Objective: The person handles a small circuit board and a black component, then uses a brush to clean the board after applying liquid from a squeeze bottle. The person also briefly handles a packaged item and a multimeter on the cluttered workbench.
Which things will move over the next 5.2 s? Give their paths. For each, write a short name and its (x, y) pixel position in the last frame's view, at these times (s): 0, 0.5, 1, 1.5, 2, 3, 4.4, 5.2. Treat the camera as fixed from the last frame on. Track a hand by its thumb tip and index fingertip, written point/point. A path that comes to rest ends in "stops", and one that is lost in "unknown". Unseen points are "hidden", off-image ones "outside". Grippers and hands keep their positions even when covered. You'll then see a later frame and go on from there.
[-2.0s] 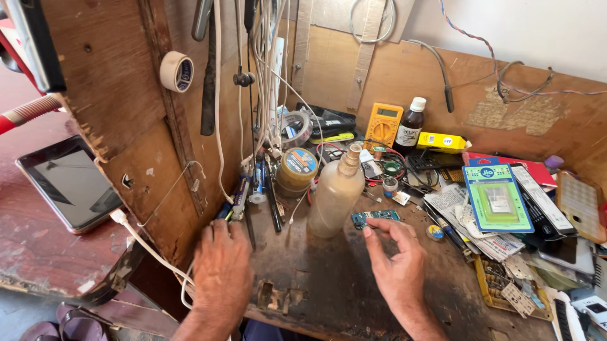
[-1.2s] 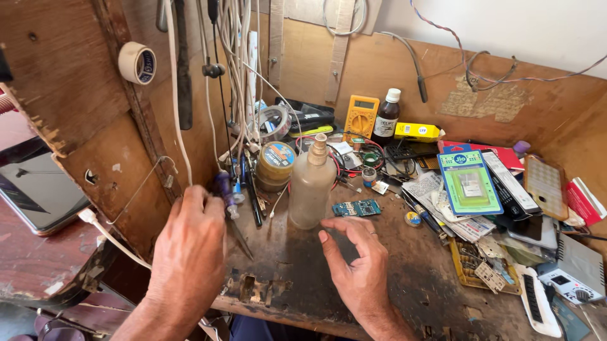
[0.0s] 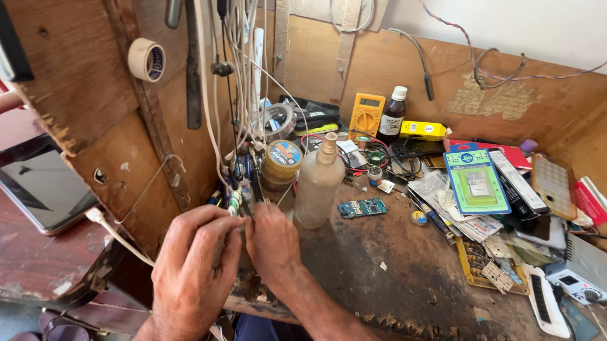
white and green toothbrush: (234, 202) (316, 233) (440, 208) (457, 197) (414, 193) (423, 200) (410, 198) (471, 210)
translucent plastic bottle: (318, 187) (318, 187) (318, 187) (336, 194) (334, 198) (335, 199) (326, 199) (325, 191)
beige spray bottle cap: (329, 146) (329, 146) (329, 146) (400, 181) (398, 191) (408, 202) (390, 203) (456, 242)
left hand: (234, 227)/(234, 217) (302, 296)/(293, 299) (352, 195)/(287, 149) (364, 208)/(376, 161) (363, 218)/(377, 175) (362, 225)/(376, 182) (351, 226)/(367, 182) (356, 218)/(363, 167)
right hand: (248, 218)/(257, 214) (305, 241)/(286, 236) (430, 210)/(424, 205) (436, 192)/(430, 196) (396, 191)/(389, 193) (386, 206)/(388, 193) (389, 196)/(385, 205) (459, 212)/(469, 202)

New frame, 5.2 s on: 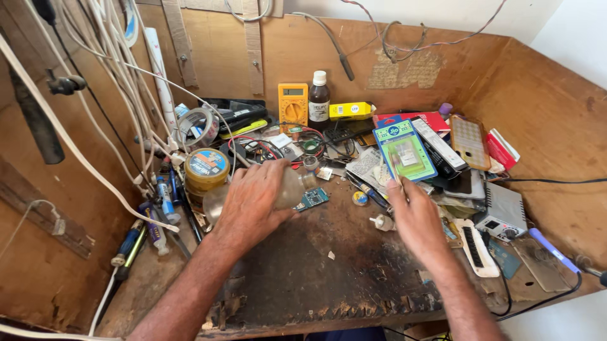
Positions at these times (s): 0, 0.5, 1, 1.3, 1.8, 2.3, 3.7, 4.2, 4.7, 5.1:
white and green toothbrush: (399, 180) (364, 185) (367, 183) (355, 180) (356, 183) (354, 185) (375, 186) (357, 174) (363, 178) (381, 186)
translucent plastic bottle: (254, 195) (268, 190) (273, 172) (276, 159) (281, 149) (281, 149) (303, 160) (311, 190) (307, 187) (291, 171)
left hand: (292, 216)/(286, 163) (306, 215)/(304, 160) (293, 195)/(309, 149) (303, 179)/(327, 147) (312, 176)/(335, 151) (316, 175)/(335, 155) (321, 191)/(309, 131) (316, 218)/(326, 139) (318, 220)/(321, 144) (309, 199)/(291, 144)
right hand: (389, 184)/(397, 172) (374, 195)/(369, 178) (370, 192)/(371, 177) (363, 191)/(359, 175) (365, 191)/(359, 176) (365, 194)/(358, 181) (385, 188)/(376, 193) (365, 176)/(363, 184) (372, 180)/(365, 184) (387, 189)/(381, 186)

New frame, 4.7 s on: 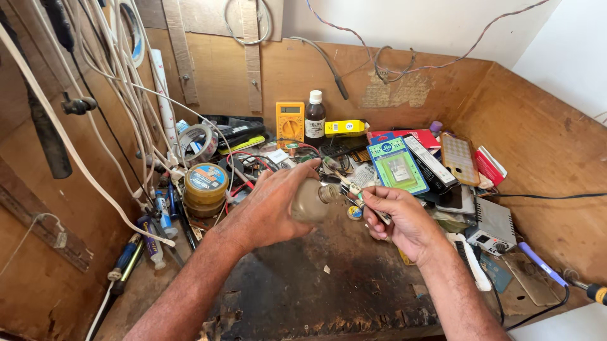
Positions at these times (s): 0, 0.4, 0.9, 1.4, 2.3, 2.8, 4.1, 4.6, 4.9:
white and green toothbrush: (358, 192) (375, 200) (383, 221) (367, 163) (351, 175) (351, 170) (335, 165) (354, 182) (348, 193)
translucent plastic bottle: (303, 200) (288, 184) (269, 178) (292, 186) (289, 194) (288, 191) (287, 189) (271, 112) (276, 112)
beige spray bottle cap: (374, 230) (374, 230) (375, 229) (345, 181) (333, 184) (328, 183) (325, 174) (261, 61) (271, 66)
left hand: (314, 232)/(317, 159) (305, 212)/(289, 158) (289, 196)/(260, 148) (304, 209)/(296, 159) (305, 214)/(309, 165) (301, 210)/(309, 165) (305, 206)/(301, 159) (292, 113)/(252, 83) (295, 110)/(258, 86)
right hand: (366, 194)/(359, 198) (380, 203)/(374, 199) (369, 243)/(383, 212) (341, 194)/(350, 175) (322, 196)/(335, 163) (329, 183)/(341, 190) (313, 175)/(323, 172) (335, 183)/(343, 177) (333, 196)/(343, 189)

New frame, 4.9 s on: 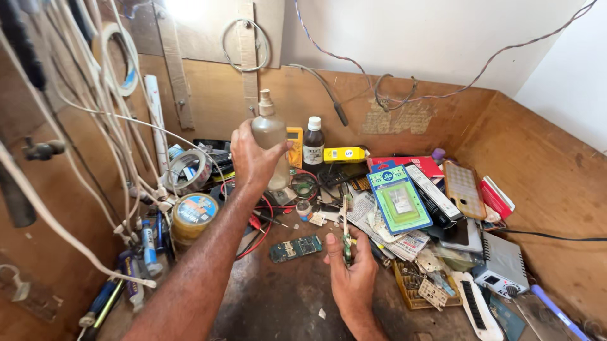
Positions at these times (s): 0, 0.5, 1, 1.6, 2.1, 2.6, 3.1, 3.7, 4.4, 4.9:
white and green toothbrush: (346, 235) (340, 235) (331, 240) (329, 243) (338, 243) (307, 245) (301, 251) (304, 260) (320, 249) (331, 249)
translucent plastic bottle: (271, 147) (261, 148) (248, 185) stops
beige spray bottle cap: (266, 102) (247, 106) (197, 170) stops
left hand: (291, 144)/(253, 120) (279, 146)/(231, 125) (276, 184)/(248, 156) (256, 208)/(237, 179) (290, 262)/(286, 236) (289, 263)/(277, 232) (291, 263)/(275, 231) (291, 263)/(278, 232) (290, 263)/(278, 236) (290, 263)/(279, 240)
right hand: (330, 238)/(340, 229) (324, 238)/(334, 233) (316, 241)/(327, 236) (317, 246)/(323, 242) (333, 247)/(338, 242) (315, 263)/(312, 248) (313, 269)/(305, 248) (315, 277)/(308, 252) (324, 266)/(321, 250) (340, 270)/(338, 258)

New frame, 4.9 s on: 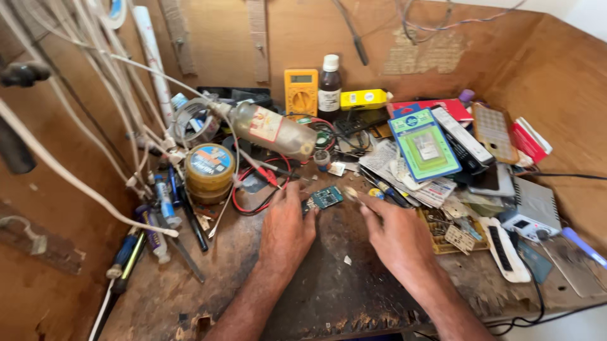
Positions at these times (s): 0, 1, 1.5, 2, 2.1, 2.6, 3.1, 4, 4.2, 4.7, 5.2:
white and green toothbrush: (356, 196) (354, 201) (324, 199) (325, 200) (327, 199) (328, 196) (334, 207) (323, 200) (321, 197) (329, 192) (324, 204)
right hand: (366, 217)/(363, 205) (369, 227)/(366, 215) (337, 215)/(332, 198) (334, 217)/(329, 201) (337, 217)/(332, 201) (339, 215)/(333, 199) (344, 225)/(336, 205) (334, 219)/(329, 202) (332, 216)/(327, 198) (337, 210)/(333, 194) (339, 226)/(327, 202)

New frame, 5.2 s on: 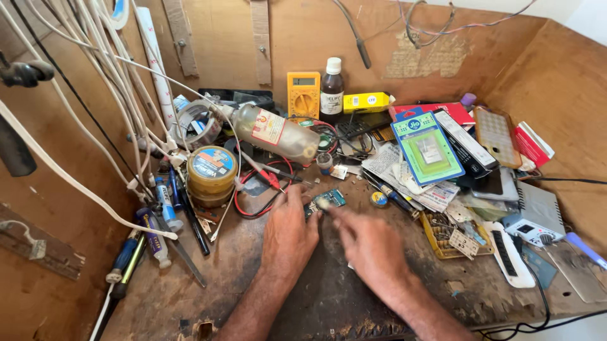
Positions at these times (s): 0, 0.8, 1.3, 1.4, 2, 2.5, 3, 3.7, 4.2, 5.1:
white and green toothbrush: (328, 207) (335, 209) (341, 206) (335, 208) (328, 203) (331, 195) (320, 204) (344, 204) (339, 203) (344, 200)
left hand: (316, 211)/(303, 189) (316, 214)/(303, 191) (317, 212)/(304, 189) (317, 212)/(304, 189) (318, 214)/(305, 191) (316, 213)/(302, 188) (318, 213)/(295, 172) (320, 214)/(297, 175) (319, 213)/(306, 183) (317, 214)/(304, 184)
right hand: (343, 229)/(331, 205) (344, 229)/(342, 214) (350, 222)/(340, 203) (348, 229)/(342, 211) (335, 218)/(329, 201) (338, 212)/(332, 199) (333, 219)/(324, 204) (353, 222)/(346, 205) (350, 225)/(343, 206) (357, 222)/(354, 209)

